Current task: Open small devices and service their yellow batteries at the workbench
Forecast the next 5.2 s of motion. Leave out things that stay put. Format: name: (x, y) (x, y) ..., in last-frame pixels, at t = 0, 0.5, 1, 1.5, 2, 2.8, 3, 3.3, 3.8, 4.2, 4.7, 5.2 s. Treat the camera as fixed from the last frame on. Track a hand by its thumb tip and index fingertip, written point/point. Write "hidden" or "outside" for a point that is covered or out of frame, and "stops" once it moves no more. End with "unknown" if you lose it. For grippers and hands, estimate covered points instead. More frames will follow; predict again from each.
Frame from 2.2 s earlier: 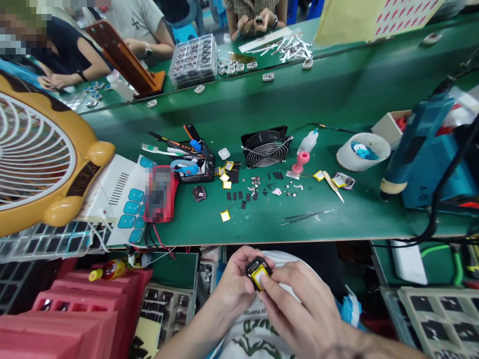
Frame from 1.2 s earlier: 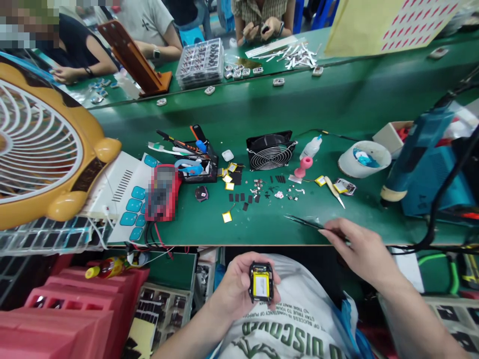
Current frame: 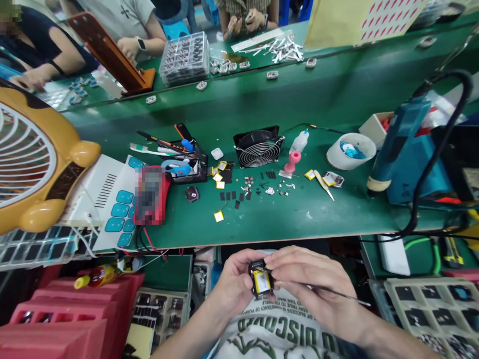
small black device casing: (260, 278) (260, 274) (260, 274) (259, 276) (258, 277) (256, 282) (257, 279) (256, 270) (260, 286) (260, 278) (255, 264) (258, 260)
yellow-edged silver battery: (262, 282) (260, 277) (260, 277) (259, 280) (258, 280) (257, 286) (259, 282) (259, 273) (261, 292) (262, 283) (258, 266) (265, 258)
black tweezers: (318, 288) (312, 263) (310, 270) (314, 269) (326, 223) (304, 214) (306, 222) stops
left hand: (245, 283)/(263, 259) (242, 278)/(261, 255) (244, 280)/(260, 255) (243, 277)/(261, 255) (243, 277)/(262, 255) (241, 286)/(259, 259) (246, 287)/(260, 258) (257, 293)/(257, 254) (251, 303)/(262, 266) (257, 302)/(257, 262) (270, 286)/(252, 256) (265, 281)/(252, 248)
right hand: (275, 286)/(272, 285) (276, 265)/(271, 269) (270, 273)/(271, 274) (276, 273)/(274, 275) (306, 221)/(300, 227) (302, 213)/(313, 222) (296, 229)/(299, 233) (276, 287)/(267, 278) (273, 306)/(265, 298) (274, 294)/(264, 286) (267, 274)/(258, 269) (272, 263)/(261, 259)

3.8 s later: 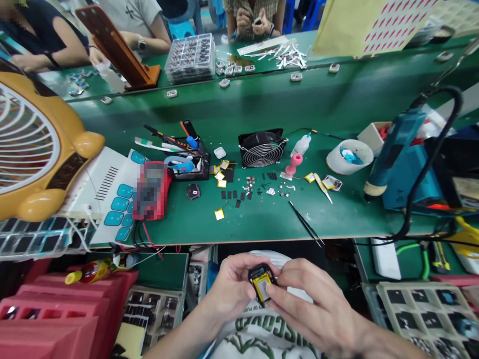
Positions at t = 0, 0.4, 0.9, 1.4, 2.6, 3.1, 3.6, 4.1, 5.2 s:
small black device casing: (262, 281) (262, 273) (256, 260) (259, 257) (255, 249) (257, 230) stops
yellow-edged silver battery: (263, 287) (263, 278) (259, 263) (266, 255) (277, 270) (265, 231) (265, 231) (265, 227) (266, 243)
left hand: (253, 297)/(264, 262) (259, 296)/(259, 258) (270, 283)/(253, 252) (266, 277)/(253, 245) (250, 244)/(258, 233) (255, 228)/(255, 232) (258, 230)/(256, 235) (250, 235)/(251, 239) (225, 208)/(219, 214)
right hand: (274, 301)/(267, 293) (275, 289)/(266, 281) (268, 271)/(259, 265) (273, 260)/(263, 256) (277, 269)/(270, 268) (264, 228)/(265, 236) (263, 230)/(263, 235) (266, 224)/(265, 232) (268, 238)/(262, 242)

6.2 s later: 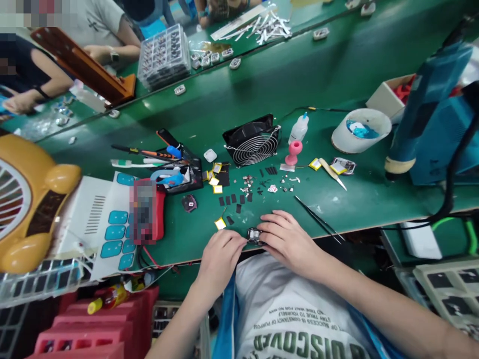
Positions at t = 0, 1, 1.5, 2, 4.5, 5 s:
left hand: (246, 241)/(246, 243) (251, 245)/(248, 249) (200, 270)/(213, 278) (209, 249)/(210, 254) (161, 225)/(167, 216) (267, 289)/(273, 284)

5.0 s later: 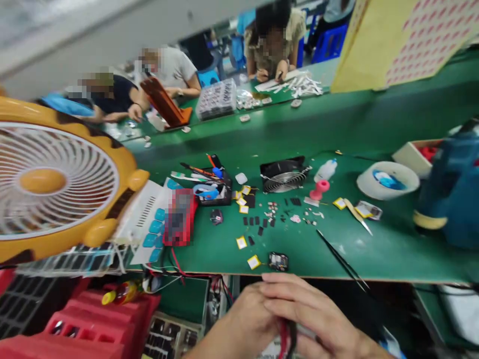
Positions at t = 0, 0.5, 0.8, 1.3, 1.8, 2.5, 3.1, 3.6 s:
red multimeter probe with lead: (284, 334) (200, 261) (229, 270) (251, 265) (252, 262) (253, 264) (251, 263) (254, 268)
black multimeter probe with lead: (293, 334) (340, 279) (319, 279) (317, 270) (318, 270) (318, 273) (316, 273) (313, 277)
left hand: (288, 318)/(293, 317) (209, 251)/(210, 247) (241, 260)/(244, 259) (266, 260)/(268, 262) (270, 260)/(271, 263) (271, 260)/(271, 263) (272, 261)/(271, 264) (274, 268)/(270, 268)
right hand: (291, 349)/(265, 310) (345, 295)/(314, 263) (298, 267)/(298, 263) (294, 265)/(296, 266) (294, 264)/(297, 266) (292, 268)/(296, 271) (292, 269)/(296, 273) (294, 270)/(291, 276)

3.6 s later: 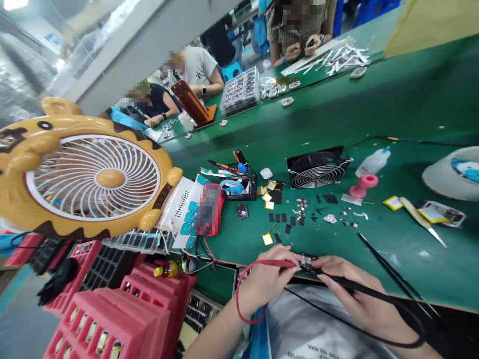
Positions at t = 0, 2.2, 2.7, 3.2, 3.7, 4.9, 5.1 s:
small black device casing: (308, 263) (308, 263) (308, 263) (321, 263) (328, 260) (323, 257) (323, 256)
yellow-edged silver battery: (280, 257) (280, 257) (286, 258) (294, 260) (302, 262) (319, 278) (320, 279)
black tweezers: (395, 274) (385, 256) (384, 252) (398, 260) stops
left hand: (301, 267)/(297, 265) (273, 275)/(277, 286) (310, 262)/(324, 260) (295, 247)/(299, 254) (313, 260)/(311, 255) (317, 271)/(320, 263) (314, 270)/(319, 267)
right hand: (324, 272)/(321, 278) (376, 261)/(392, 259) (369, 259)/(375, 263) (319, 268)/(322, 265) (323, 268)/(323, 259) (329, 280)/(322, 278) (331, 279)/(321, 275)

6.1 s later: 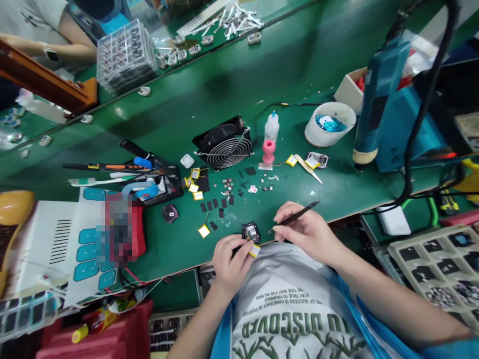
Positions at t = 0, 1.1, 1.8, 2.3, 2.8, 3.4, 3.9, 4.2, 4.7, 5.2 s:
small black device casing: (251, 232) (239, 238) (212, 261) (214, 258) (223, 250) (235, 243) (247, 237) (248, 238) (249, 238) (248, 243)
black tweezers: (294, 215) (280, 234) (249, 208) (239, 207) (259, 207) (257, 209) (271, 211) (281, 216) (275, 225) (286, 200)
small black foam pad: (222, 212) (222, 212) (222, 212) (221, 219) (253, 226) hidden hidden hidden hidden hidden
right hand: (271, 227)/(275, 224) (256, 238)/(256, 243) (224, 221)/(239, 213) (216, 218)/(230, 213) (241, 233)/(253, 221) (239, 231)/(252, 217) (246, 227)/(256, 224) (258, 225)/(260, 228) (256, 233)/(256, 239) (277, 210)/(296, 222)

